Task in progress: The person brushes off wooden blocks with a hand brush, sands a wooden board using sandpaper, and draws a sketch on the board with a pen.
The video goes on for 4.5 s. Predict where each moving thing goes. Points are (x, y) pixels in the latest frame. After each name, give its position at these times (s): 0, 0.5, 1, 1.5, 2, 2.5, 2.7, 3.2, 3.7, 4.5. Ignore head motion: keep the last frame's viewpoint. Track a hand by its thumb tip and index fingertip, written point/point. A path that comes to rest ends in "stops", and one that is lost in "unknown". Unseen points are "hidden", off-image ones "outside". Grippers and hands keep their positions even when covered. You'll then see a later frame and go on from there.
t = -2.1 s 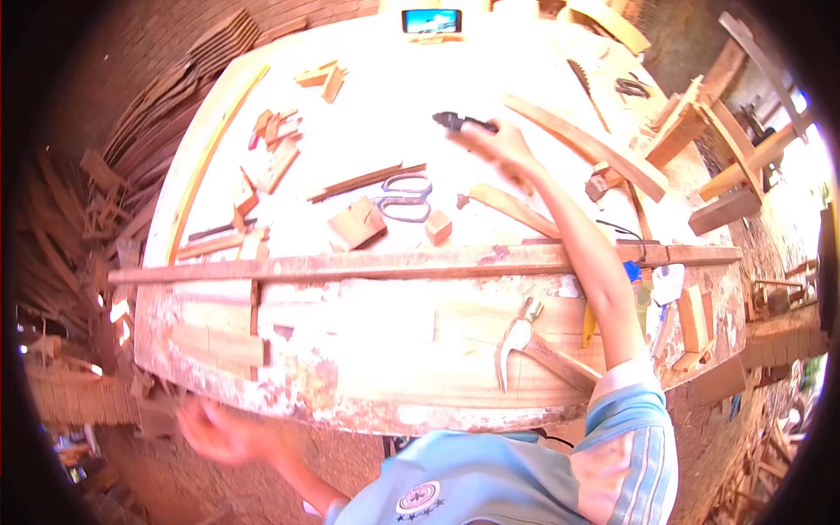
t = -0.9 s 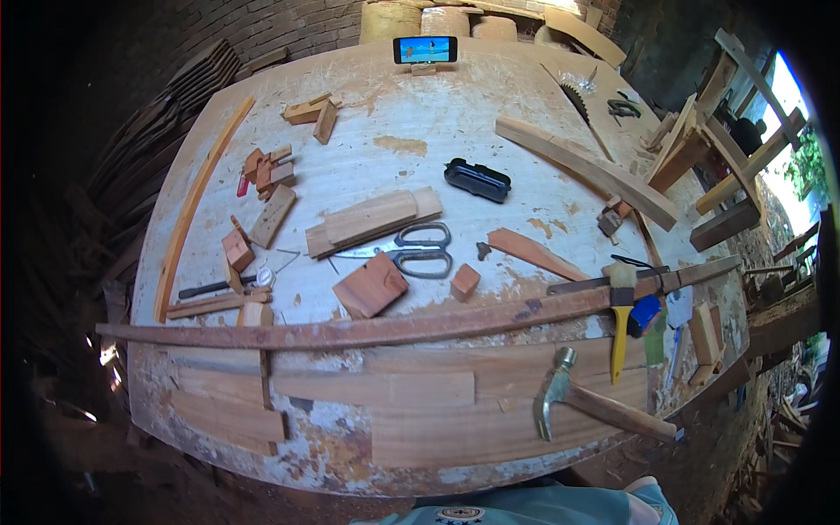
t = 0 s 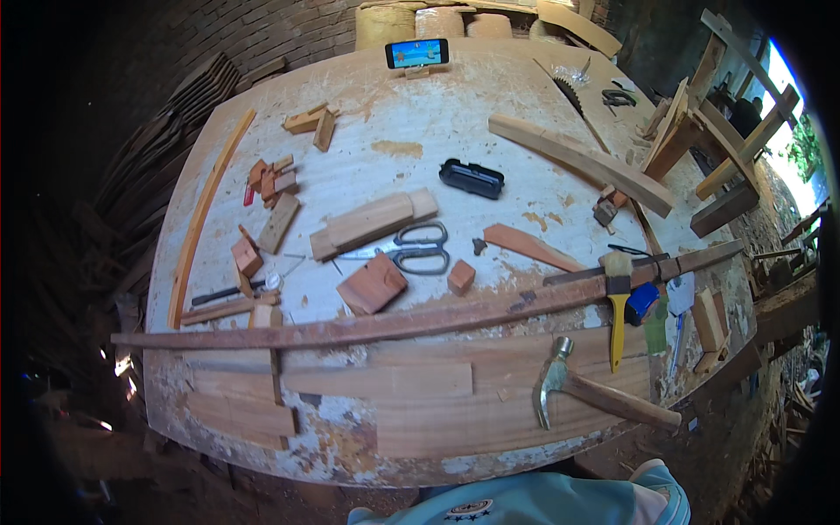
claw hammer: (597, 394) (597, 394) (597, 394) (597, 394) (597, 394) (597, 394) (597, 394) (597, 394) (598, 393) (730, 345)
right hand: (542, 416)/(537, 415) (557, 413)/(552, 412) (537, 398)/(534, 397) (548, 435)/(545, 433) unknown

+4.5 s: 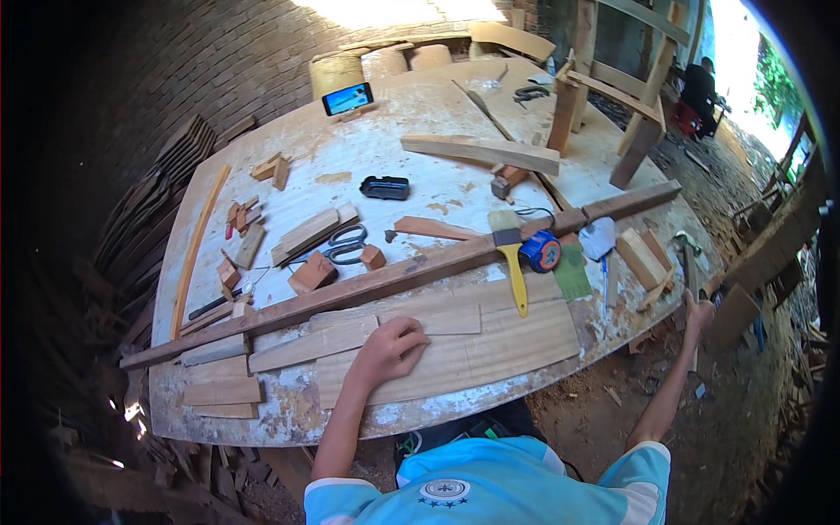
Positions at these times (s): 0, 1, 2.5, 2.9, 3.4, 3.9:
yellow-handled brush: (511, 257) (505, 280) (456, 295) (405, 361) (452, 410) (409, 435)
left hand: (421, 348)/(424, 343) (408, 357)/(413, 348) (352, 348)/(371, 323) (345, 337)/(337, 322) stops
right hand: (685, 293)/(695, 306) (533, 310)/(541, 290) (439, 309)/(429, 294) (412, 351)/(405, 339) (436, 430)/(428, 422) (396, 450)/(398, 441)

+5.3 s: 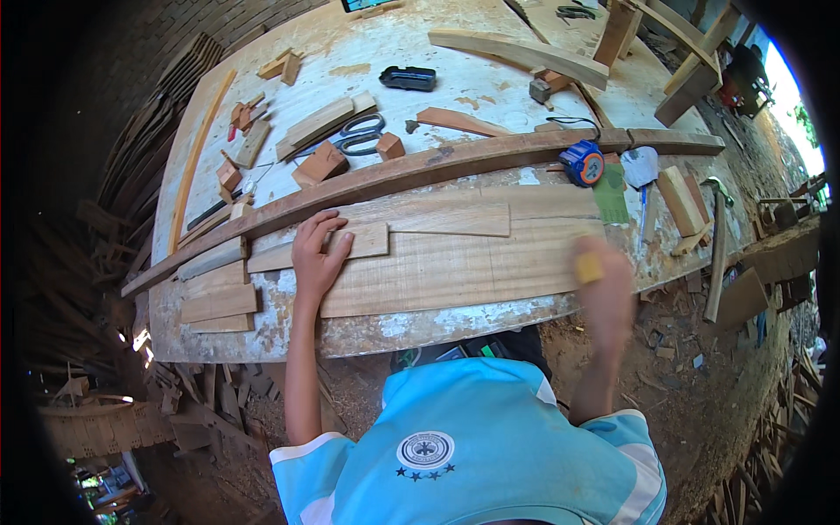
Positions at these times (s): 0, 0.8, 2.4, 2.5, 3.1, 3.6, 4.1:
yellow-handled brush: (588, 268) (563, 243) (341, 236) (380, 208) (465, 299) (472, 244) (470, 196)
long tapered wooden slat: (320, 248) (365, 239) (198, 368) (189, 334) (321, 177) (331, 190) (368, 155)
long tapered wooden slat: (428, 218) (428, 218) hidden hidden (299, 206) (296, 219) (323, 209)
left hand: (345, 237)/(341, 223) (422, 255)/(398, 219) (142, 444)/(118, 351) (129, 406)/(112, 299) (236, 98)/(253, 66) (226, 116)/(252, 113) (273, 89)/(290, 76)
right hand: (583, 266)/(576, 249) (549, 254)/(544, 241) (335, 253)/(329, 248) (348, 219)/(346, 208) (465, 305)/(450, 302) (458, 257)/(449, 235) (443, 204)/(445, 191)

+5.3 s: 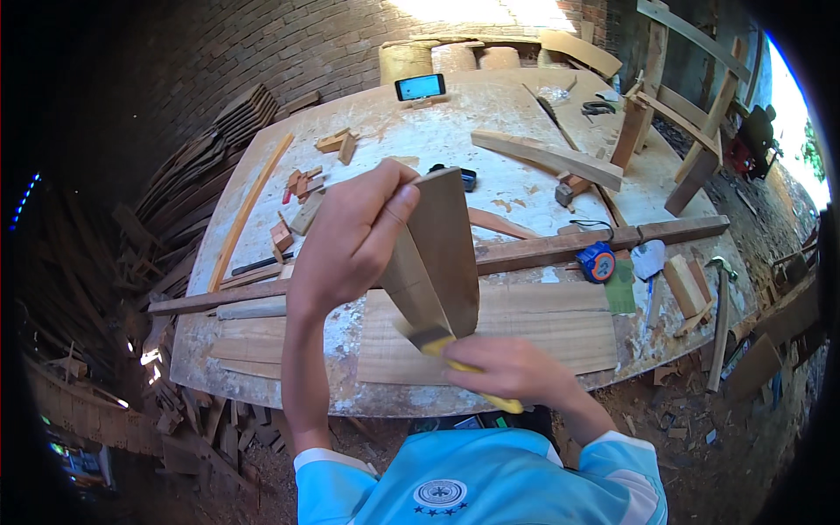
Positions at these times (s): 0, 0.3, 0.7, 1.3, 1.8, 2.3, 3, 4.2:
yellow-handled brush: (453, 361) (472, 348) (527, 282) (490, 320) (490, 367) (510, 360) (524, 298) (524, 298)
long tapered wooden slat: (446, 249) (441, 261) (379, 343) (383, 356) (375, 338) (332, 359) (408, 303) (391, 336)
long tapered wooden slat: (409, 278) (396, 270) (399, 322) (393, 318) (390, 318) (373, 335) (374, 316) hidden
left hand: (408, 186)/(406, 191) (391, 209)/(406, 209) (325, 299)/(368, 293) (323, 337)/(376, 331) (295, 307)/(341, 301) (301, 327)/(345, 311) (358, 311)/(327, 236) (298, 351)/(282, 343)
right hand: (469, 384)/(452, 377) (499, 380)/(483, 373) (561, 351)/(569, 349) (518, 344)/(524, 348) (507, 381)/(520, 382) (503, 358)/(496, 340) (426, 347)/(424, 318) (462, 365)/(439, 329)

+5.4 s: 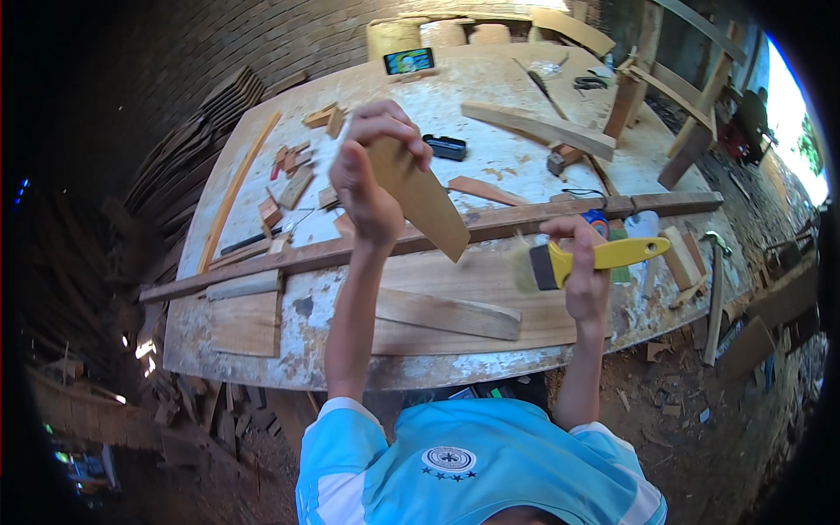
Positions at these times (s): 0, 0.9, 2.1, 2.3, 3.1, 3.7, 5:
yellow-handled brush: (584, 260) (509, 250) (528, 232) (558, 242) (516, 273) (520, 283) (566, 266)
short tapered wooden slat: (417, 197) (407, 193) (444, 209) (453, 199) (435, 233) (451, 219) (451, 310)
left hand: (334, 148)/(407, 128) (333, 145)/(365, 107) (417, 172)/(439, 155) (439, 197)/(474, 179) (377, 215)/(423, 183) (421, 189)/(457, 164) (417, 329)/(432, 282)
right hand: (578, 233)/(552, 231) (485, 243)/(490, 241) (481, 218)/(471, 219) (540, 226)/(516, 212) (481, 259)/(481, 254) (477, 262)/(476, 252) (545, 251)/(544, 249)

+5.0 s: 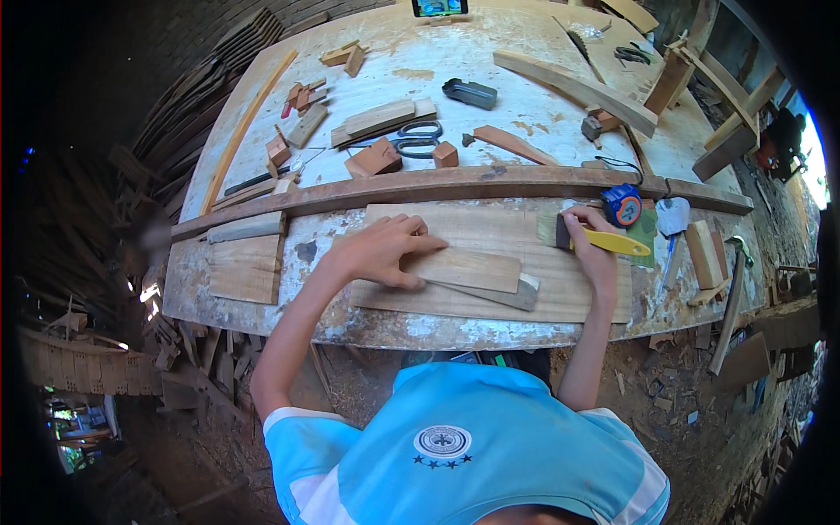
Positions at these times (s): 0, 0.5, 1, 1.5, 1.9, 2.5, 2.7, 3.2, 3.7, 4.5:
yellow-handled brush: (591, 238) (589, 247) (564, 273) (549, 269) (544, 257) (541, 261) (540, 262) (533, 264) (558, 256) (576, 246)
short tapered wooden slat: (459, 269) (467, 275) (465, 267) (438, 263) (433, 278) (440, 283) (439, 284) (437, 284) (443, 282) (443, 282)
thick greyish tapered wood piece: (245, 228) (245, 228) (245, 228) (245, 228) (245, 228) (245, 228) (245, 228) (245, 228) (245, 228) (228, 177)
left hand: (421, 288)/(442, 237) (446, 294)/(461, 246) (460, 294)/(471, 246) (434, 286)/(435, 240) (437, 297)/(431, 252) (435, 305)/(428, 259) (436, 306)/(427, 259) (437, 307)/(427, 260) (306, 220)/(274, 194) (90, 240)/(105, 194)
right hand: (569, 217)/(567, 215) (584, 225)/(577, 219) (584, 253)/(558, 242) (561, 253)/(543, 238) (550, 238)/(536, 234) (548, 242)/(530, 241) (542, 241)/(525, 242) (527, 245)/(517, 240) (567, 238)/(541, 236) (595, 230)/(566, 222)

